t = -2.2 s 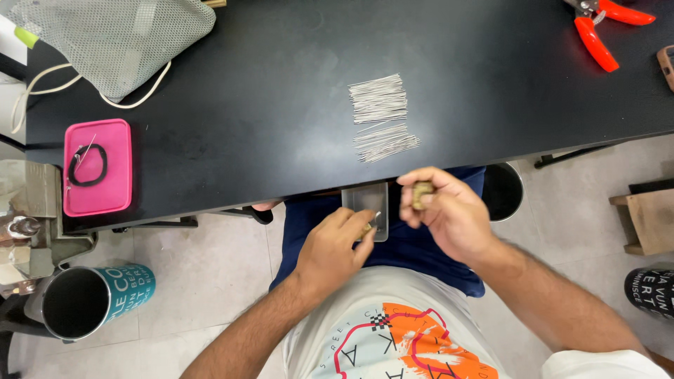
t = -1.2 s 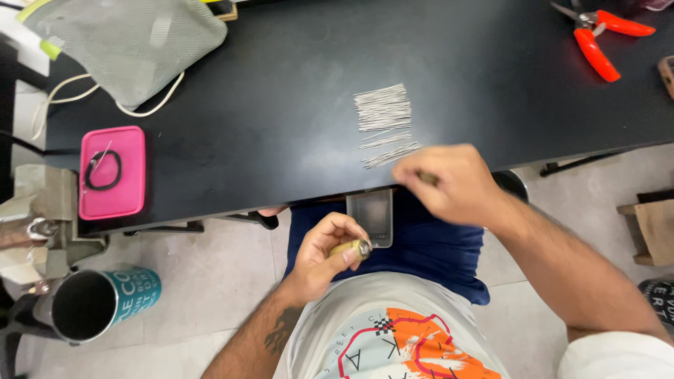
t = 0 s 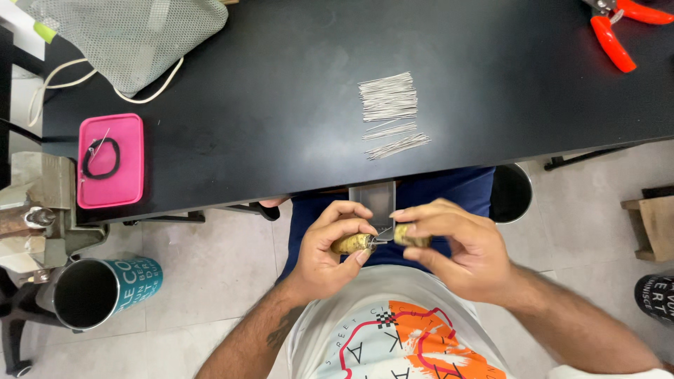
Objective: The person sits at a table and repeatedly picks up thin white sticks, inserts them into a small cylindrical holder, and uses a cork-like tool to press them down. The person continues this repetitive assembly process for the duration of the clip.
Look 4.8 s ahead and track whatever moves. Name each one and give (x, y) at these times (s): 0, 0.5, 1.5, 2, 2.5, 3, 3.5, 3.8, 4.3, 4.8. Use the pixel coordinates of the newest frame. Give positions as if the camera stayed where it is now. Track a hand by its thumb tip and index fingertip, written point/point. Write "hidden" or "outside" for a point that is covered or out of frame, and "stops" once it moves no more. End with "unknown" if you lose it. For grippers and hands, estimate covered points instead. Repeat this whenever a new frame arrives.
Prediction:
wooden-handled tool with metal pin: (353, 243) (362, 248) (372, 241) (373, 233) (372, 235) (370, 237) (362, 222) (359, 227) (355, 240) (358, 264)
cork-like wooden twisting tool: (411, 235) (393, 250) (399, 242) (398, 233) (397, 228) (394, 225) (439, 182) (421, 150) (430, 147) (427, 172)
left hand: (370, 250)/(373, 234) (377, 250)/(382, 236) (372, 239)/(394, 220) (370, 232)/(388, 224) (372, 228)/(386, 221) (374, 232)/(380, 203) (371, 222)/(371, 207) (366, 225)/(370, 209) (361, 237)/(363, 219) (362, 276)/(373, 255)
right hand: (404, 245)/(402, 229) (408, 253)/(398, 253) (401, 223)/(417, 258) (402, 216)/(417, 246) (398, 220)/(406, 238) (392, 226)/(394, 229) (426, 182)/(413, 176) (401, 148)/(402, 144) (411, 142)/(402, 141) (401, 251)/(388, 258)

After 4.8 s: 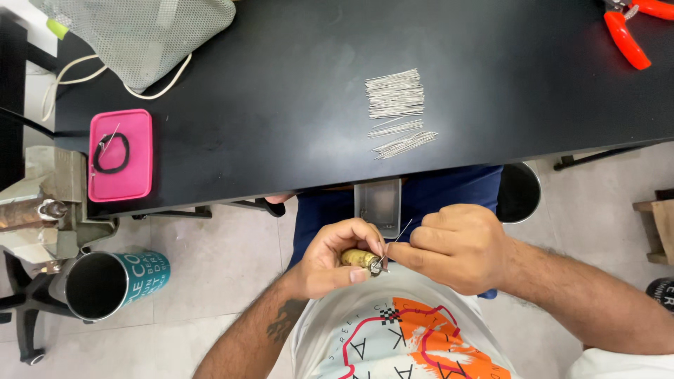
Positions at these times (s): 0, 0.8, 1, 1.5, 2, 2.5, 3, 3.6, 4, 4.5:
wooden-handled tool with metal pin: (361, 259) (355, 244) (357, 241) (366, 246) (375, 246) hidden hidden (377, 230) (375, 227) (380, 230)
cork-like wooden twisting tool: (433, 168) (427, 216) (416, 231) (400, 246) (411, 246) (403, 244) (406, 238) (403, 229) (402, 234) (433, 197)
thin white wire stick: (398, 237) (386, 232) (388, 232) (388, 231) (389, 230) (386, 223) hidden hidden hidden hidden
left hand: (365, 272)/(376, 250) (370, 256)/(376, 239) (372, 248)/(377, 234) (381, 250)/(388, 236) (383, 254)/(386, 249) (376, 236)/(396, 215) (375, 233)/(399, 210) (370, 230)/(393, 219) (371, 226)/(401, 206) (387, 229)/(384, 219)
right hand: (405, 247)/(392, 254) (427, 225)/(402, 216) (410, 245)/(411, 231) (412, 250)/(408, 249) (408, 215)/(434, 264) (400, 235)/(418, 246) (405, 218)/(414, 249) (404, 215)/(416, 248) (401, 213)/(409, 250) (429, 202)/(416, 182)

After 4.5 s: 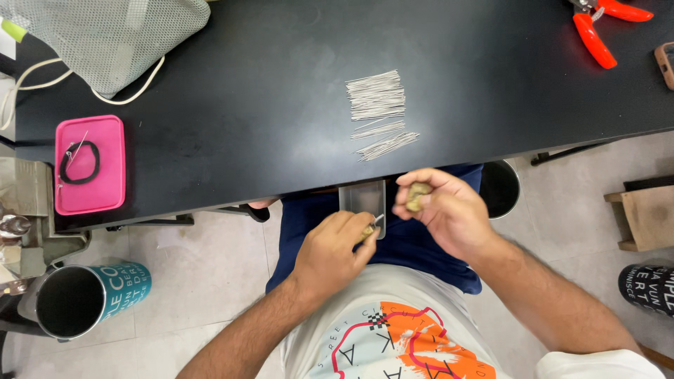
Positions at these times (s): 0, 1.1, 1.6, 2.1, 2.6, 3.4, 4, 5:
wooden-handled tool with metal pin: (368, 231) (349, 237) (349, 267) (347, 260) (334, 243) (353, 251) (362, 240) hidden
cork-like wooden twisting tool: (418, 196) (420, 143) (417, 168) (415, 195) (412, 226) (384, 254) (386, 244) (383, 227)
thin white wire stick: hidden (388, 140) (386, 242) (388, 239) (359, 212) (374, 222) (385, 228) hidden
left hand: (375, 229)/(371, 219) (353, 235)/(356, 216) (348, 275)/(362, 254) (349, 274)/(361, 252) (355, 248)/(353, 230) (370, 257)/(372, 238) (362, 234)/(373, 233) (361, 229)/(371, 222)
right hand: (415, 201)/(401, 181) (398, 139)/(395, 141) (386, 253)/(378, 260) (382, 251)/(378, 255) (411, 232)/(396, 212) (399, 265)/(397, 270) (387, 233)/(387, 241) (380, 250)/(376, 205)

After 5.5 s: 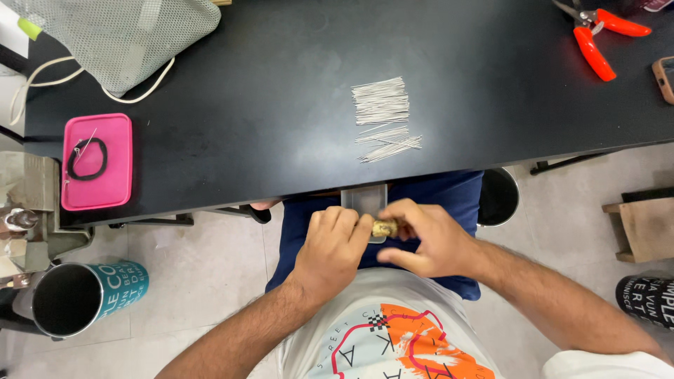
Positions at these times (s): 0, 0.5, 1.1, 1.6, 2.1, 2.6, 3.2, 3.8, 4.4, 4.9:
wooden-handled tool with metal pin: hidden (364, 237) (359, 221) (356, 237) (353, 263) (353, 262) (343, 244) (354, 245) (370, 251) hidden
cork-like wooden twisting tool: (384, 227) (389, 220) (428, 156) (421, 147) hidden hidden (402, 227) (390, 244) (400, 248) (394, 243)
thin white wire stick: hidden hidden hidden hidden (378, 243) (378, 257) (371, 231) (375, 230) stops
left hand: (358, 226)/(370, 221) (375, 237)/(372, 208) (368, 224)/(364, 211) (369, 242)/(368, 212) (363, 276)/(373, 255) (366, 275)/(373, 255) (363, 252)/(363, 234) (371, 252)/(371, 234) (374, 259)/(387, 255) (370, 242)/(390, 223)
right hand: (379, 256)/(379, 214) (387, 227)/(388, 217) (406, 158)/(405, 141) (403, 145)/(401, 144) (394, 244)/(385, 252) (387, 247)/(394, 251) (402, 237)/(391, 222) (402, 245)/(402, 242) (399, 211)/(421, 268) (395, 219)/(400, 259)

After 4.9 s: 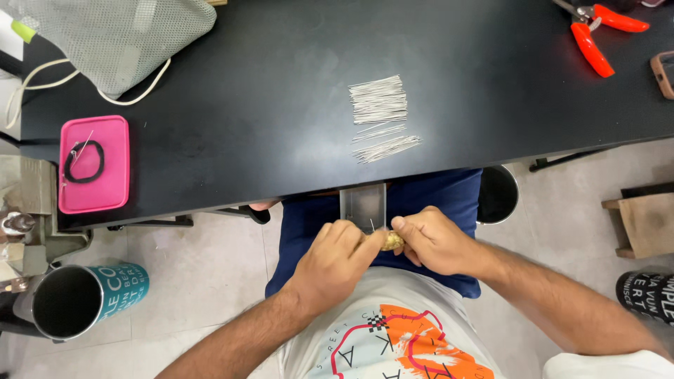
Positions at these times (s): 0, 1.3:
left hand: (368, 241)/(387, 222) (356, 223)/(378, 202)
right hand: (393, 217)/(398, 258) (382, 223)/(395, 226)

